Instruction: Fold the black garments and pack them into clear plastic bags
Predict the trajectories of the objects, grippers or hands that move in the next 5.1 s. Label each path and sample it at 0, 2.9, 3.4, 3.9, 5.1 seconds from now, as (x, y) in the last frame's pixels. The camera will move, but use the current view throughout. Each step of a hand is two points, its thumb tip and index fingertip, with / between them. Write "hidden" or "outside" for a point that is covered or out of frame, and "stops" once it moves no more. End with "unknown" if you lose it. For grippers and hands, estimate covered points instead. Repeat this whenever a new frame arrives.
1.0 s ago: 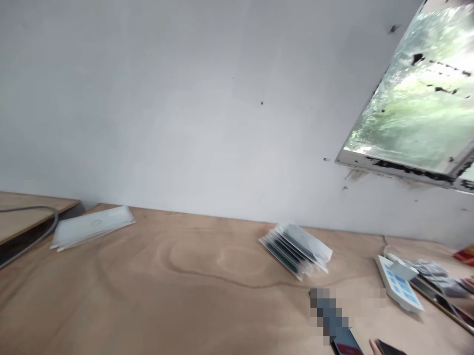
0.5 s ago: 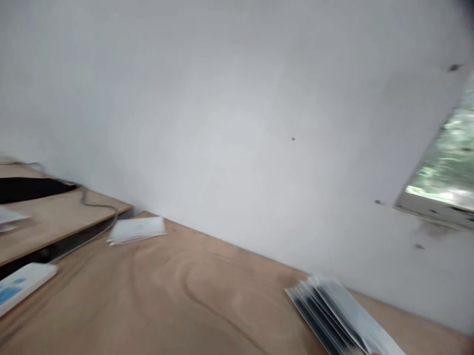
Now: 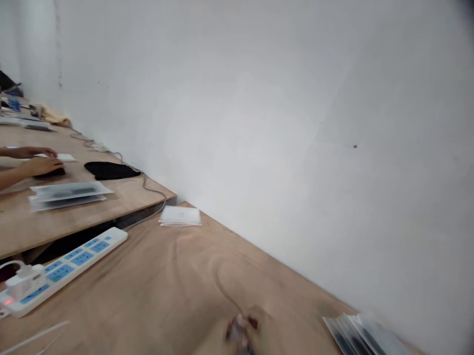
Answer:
clear ROCKBROS plastic bag: hidden (223, 340) (215, 342) (193, 292) (197, 292)
black garment: hidden hidden (222, 353) (260, 339) (293, 272)
left hand: (240, 316)/(239, 315) (218, 278)/(219, 289) (228, 286)/(232, 295) (185, 276)/(187, 271) (241, 240)/(242, 240)

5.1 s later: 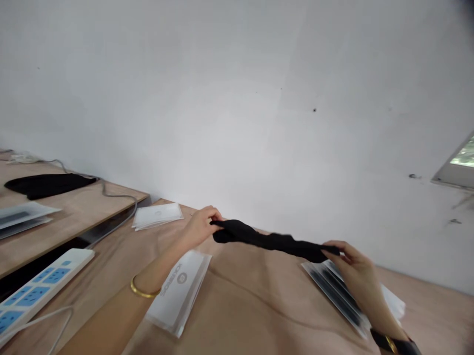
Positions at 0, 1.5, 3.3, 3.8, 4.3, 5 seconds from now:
black garment: (270, 242) (252, 276) stops
clear ROCKBROS plastic bag: hidden outside hidden (156, 277) stops
left hand: (219, 227)/(220, 227) (240, 346)/outside unknown
right hand: (320, 253)/(319, 248) (244, 338)/(241, 343) (265, 331)/(265, 335) outside outside (283, 339)/(297, 353)

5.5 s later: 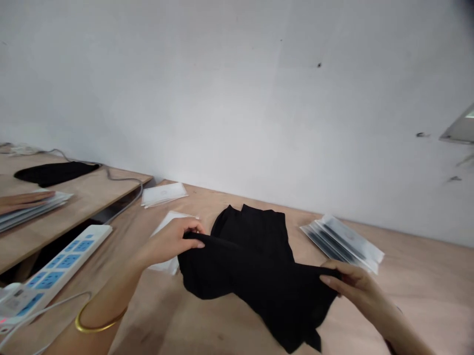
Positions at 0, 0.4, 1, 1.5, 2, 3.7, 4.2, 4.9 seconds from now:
black garment: (259, 286) (268, 204) (254, 234) stops
clear ROCKBROS plastic bag: hidden hidden hidden (349, 272) (236, 287) (227, 285) (168, 241) (160, 240)
black garment: hidden hidden hidden hidden hidden hidden (255, 284) (258, 300)
left hand: (204, 239)/(205, 241) (221, 177)/(220, 177) (213, 248)/(219, 240) (216, 247)/(221, 240) (228, 250)/(227, 263) (221, 265)/(224, 252) (155, 234)/(155, 230) (242, 322)/(249, 318)
right hand: (321, 274)/(320, 279) (333, 201)/(331, 197) (338, 259)/(332, 247) (318, 265)/(312, 264) (249, 262)/(253, 276) unknown

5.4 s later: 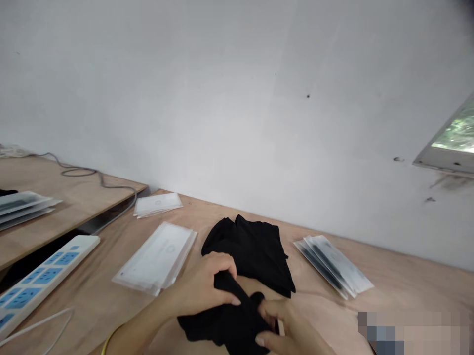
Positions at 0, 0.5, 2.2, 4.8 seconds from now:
black garment: (230, 318) (252, 253) (246, 231) (246, 231)
clear ROCKBROS plastic bag: hidden hidden (267, 296) (168, 252)
left hand: (238, 304)/(233, 285) (216, 207)/(213, 207) (246, 317)/(249, 290) (177, 235)/(180, 226)

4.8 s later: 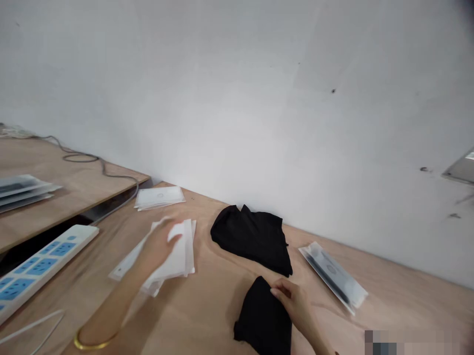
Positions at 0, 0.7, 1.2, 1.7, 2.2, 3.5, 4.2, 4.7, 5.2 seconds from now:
black garment: hidden (271, 295) (259, 225) (256, 237) stops
clear ROCKBROS plastic bag: (333, 276) (333, 276) (333, 276) (333, 269) (288, 320) (239, 316) (240, 289) (160, 250) (152, 249)
black garment: hidden hidden hidden hidden hidden (240, 311) (264, 308) (255, 303) (252, 308)
left hand: (179, 234)/(183, 224) (220, 244)/(218, 240) (219, 222)/(223, 219) (219, 258)/(225, 255) (249, 309)/(249, 304) (228, 256)/(227, 270) (213, 272)/(212, 265) (174, 259)/(179, 242) (206, 283)/(222, 263)

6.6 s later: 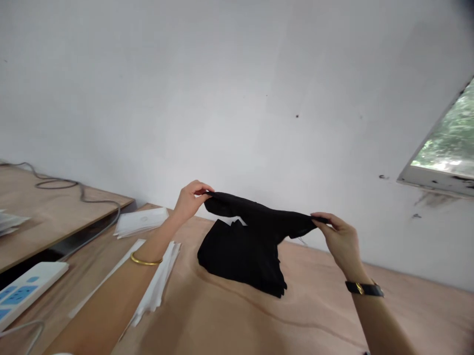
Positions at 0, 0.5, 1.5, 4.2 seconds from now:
black garment: (259, 217) (242, 249) stops
left hand: (211, 197)/(213, 196) (199, 267)/(214, 258) (167, 298)/(184, 280) unknown
right hand: (313, 222)/(310, 218) (276, 293)/(268, 276) (278, 299)/(282, 280) (284, 295)/(285, 280)

